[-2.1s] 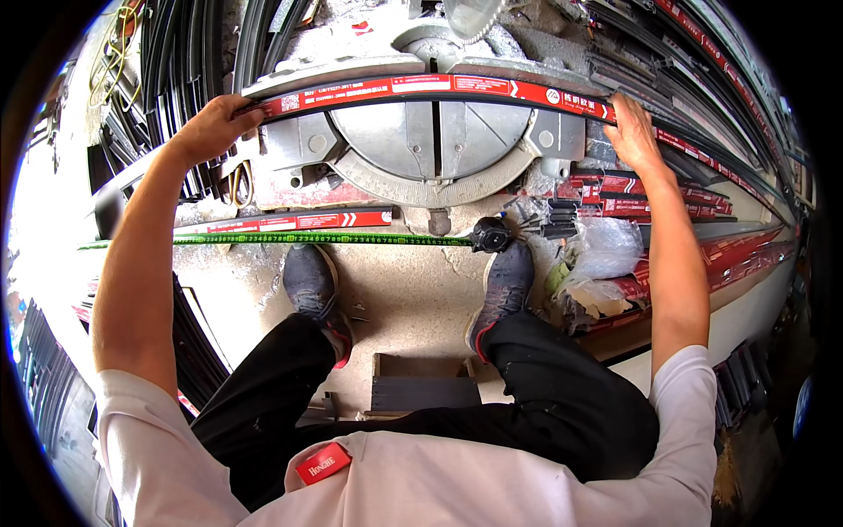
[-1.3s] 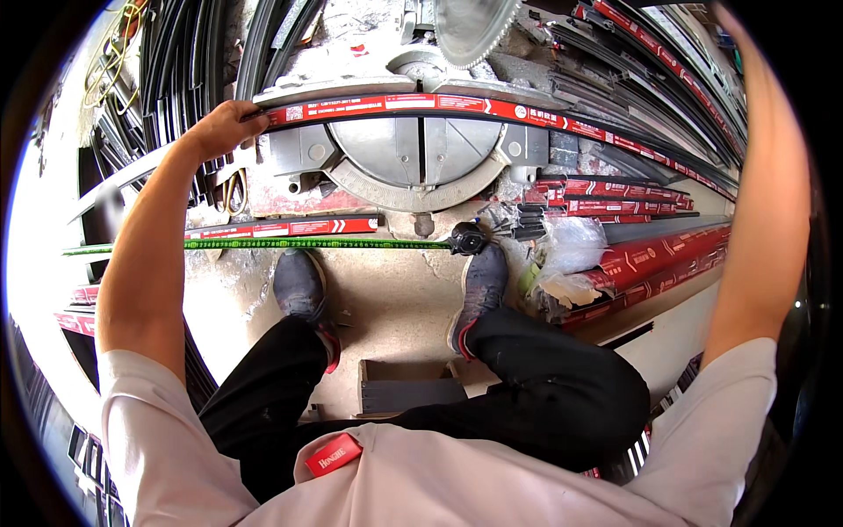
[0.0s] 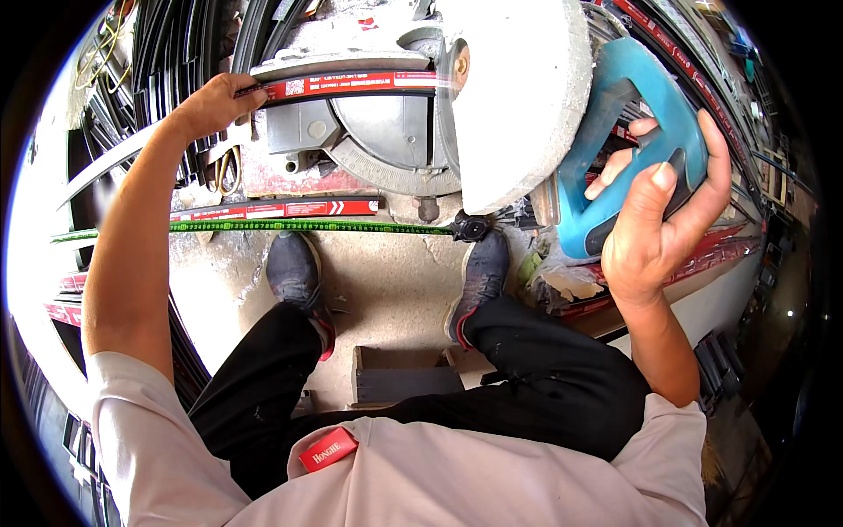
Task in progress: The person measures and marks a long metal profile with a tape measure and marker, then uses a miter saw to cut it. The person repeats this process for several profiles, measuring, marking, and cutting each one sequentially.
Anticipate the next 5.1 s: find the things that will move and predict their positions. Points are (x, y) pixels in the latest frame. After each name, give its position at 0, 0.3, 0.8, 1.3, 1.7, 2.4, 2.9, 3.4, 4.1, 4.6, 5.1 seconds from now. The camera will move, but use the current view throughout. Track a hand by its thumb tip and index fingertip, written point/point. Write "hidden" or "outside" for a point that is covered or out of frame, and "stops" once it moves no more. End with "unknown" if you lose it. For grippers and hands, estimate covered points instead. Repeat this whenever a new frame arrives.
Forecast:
miter saw with teal handle: (520, 105) (520, 107) (520, 109) (519, 109) (516, 109) (520, 102) (513, 105) (511, 106) (508, 108) (503, 111) (499, 111)
right hand: (662, 160)/(697, 113) (661, 165)/(696, 117) (657, 176)/(694, 121) (648, 174)/(695, 126) (642, 179)/(692, 130) (659, 160)/(697, 114) (640, 173)/(686, 128) (637, 177)/(685, 129) (630, 176)/(682, 133) (620, 181)/(678, 136) (607, 188)/(672, 146)

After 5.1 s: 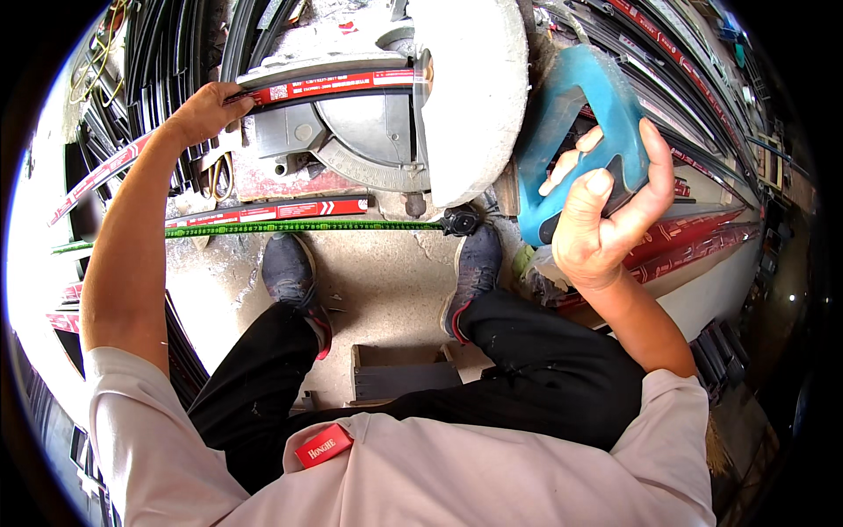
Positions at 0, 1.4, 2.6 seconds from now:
long black metal profile with red film: (395, 79) (394, 80) (560, 115)
miter saw with teal handle: (476, 103) (465, 107) outside
left hand: (253, 103)/(240, 119) (252, 101)/(240, 117) (217, 170)/(211, 150)
right hand: (583, 169)/(646, 121) (552, 194)/(617, 151) unknown

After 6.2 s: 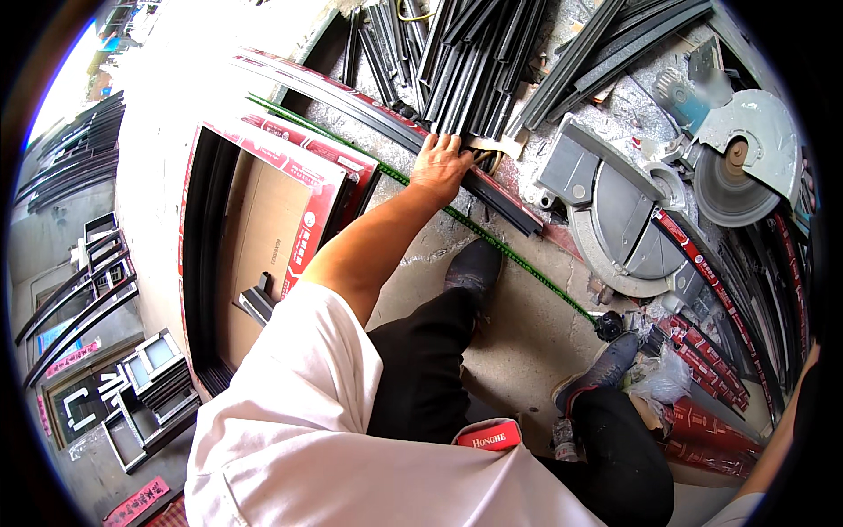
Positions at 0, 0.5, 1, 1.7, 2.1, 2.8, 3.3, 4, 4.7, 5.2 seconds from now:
cut black metal profile with red film: (402, 126) (397, 119) (405, 75) (394, 56) stops
cut black metal profile with red film: (393, 133) (389, 127) (390, 83) (383, 82) stops
tape measure with green blade: (609, 325) (609, 325) (609, 325) (609, 325) (609, 325) (597, 335) (594, 347) (611, 370) (560, 344) (538, 326)
left hand: (453, 170)/(462, 161) (448, 158)/(455, 152) (442, 100)/(446, 81) (485, 177)/(488, 152) (473, 196)/(470, 179) (416, 188)/(405, 199) (415, 180)/(422, 188) (435, 166)/(447, 179) (302, 148)/(334, 161) (249, 156)/(268, 155)

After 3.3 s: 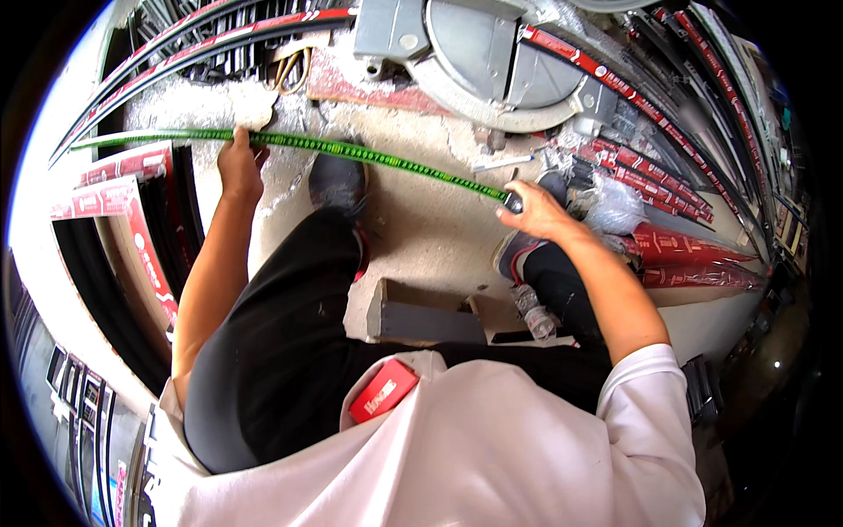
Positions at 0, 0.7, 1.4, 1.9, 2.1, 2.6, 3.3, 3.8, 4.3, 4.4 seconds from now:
tape measure with green blade: (515, 202) (542, 227) (435, 245) (368, 243) (302, 205) (312, 251) (289, 255) (269, 240) stops
left hand: (240, 127)/(253, 130) (230, 105)/(250, 109) (88, 194)/(117, 180) (80, 223)/(93, 209) (102, 198)/(118, 184) (85, 205)/(92, 196) (94, 199)/(104, 189) (93, 202)/(104, 190) (94, 200)/(102, 197) (92, 202)/(101, 197)
right hand: (501, 213)/(510, 186) (535, 220)/(540, 208) (459, 210)/(456, 182) (424, 191)/(427, 175) (327, 183)/(335, 167) (380, 199)/(386, 180) (340, 209)/(347, 190) (321, 197)/(329, 178) stops

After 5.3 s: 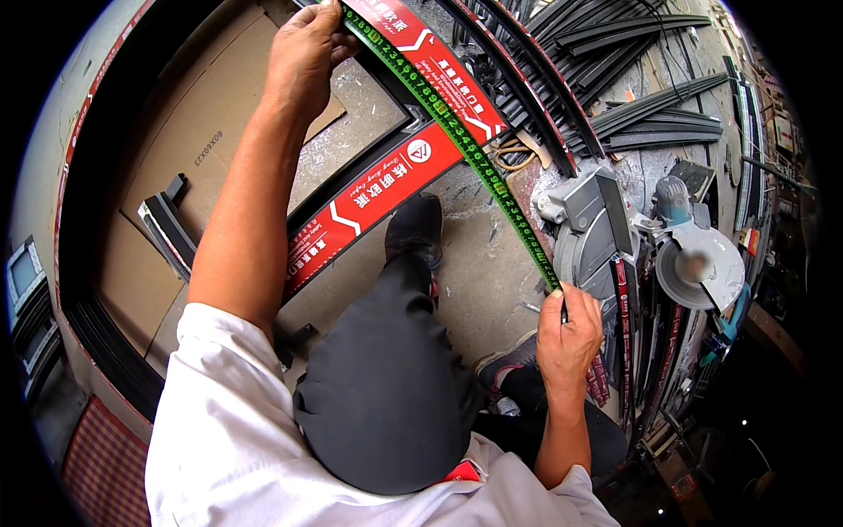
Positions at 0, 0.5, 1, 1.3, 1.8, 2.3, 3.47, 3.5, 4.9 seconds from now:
tape measure with green blade: (564, 307) (564, 306) (564, 306) (563, 306) (567, 335) (574, 367) (535, 332) (535, 332) (525, 318)
left hand: outside/(348, 9) outside/(347, 10) outside/(345, 10) outside/(343, 9) outside (619, 149)/(606, 166) (546, 239)/(548, 228) (548, 240)/(551, 229) (500, 249)/(495, 240)
right hand: (559, 295)/(561, 285) (559, 294)/(560, 284) (559, 295)/(561, 284) (557, 295)/(560, 284) (552, 322)/(562, 298) (562, 351)/(567, 335) (526, 330)/(522, 323) (527, 330)/(523, 323) (535, 315)/(537, 314)

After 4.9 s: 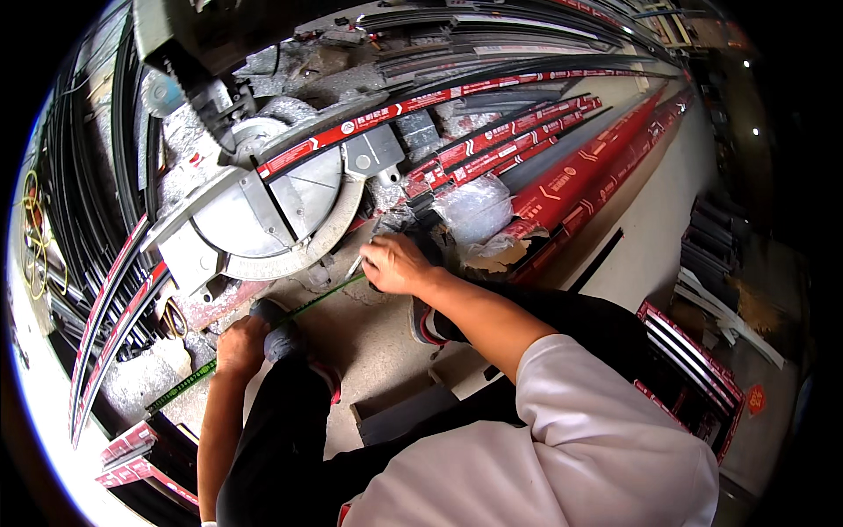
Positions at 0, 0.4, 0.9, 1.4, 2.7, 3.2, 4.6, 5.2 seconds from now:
long black metal profile with red film: (421, 101) (421, 101) (437, 95) (434, 94) (376, 184) (377, 185) (373, 187) (361, 192)
left hand: (265, 329)/(257, 331) (257, 332)/(252, 330) (248, 324)/(244, 319) (246, 318)/(243, 319) (248, 255)/(277, 251) (251, 264)/(276, 257) (245, 265)/(273, 258) (249, 261)/(270, 267)
right hand: (366, 264)/(368, 256) (398, 127)/(404, 131) (392, 88)/(393, 103) (386, 93)/(391, 101) (428, 129)/(416, 137) (436, 128)/(422, 135) (435, 129)/(421, 134) (415, 141)/(401, 147)

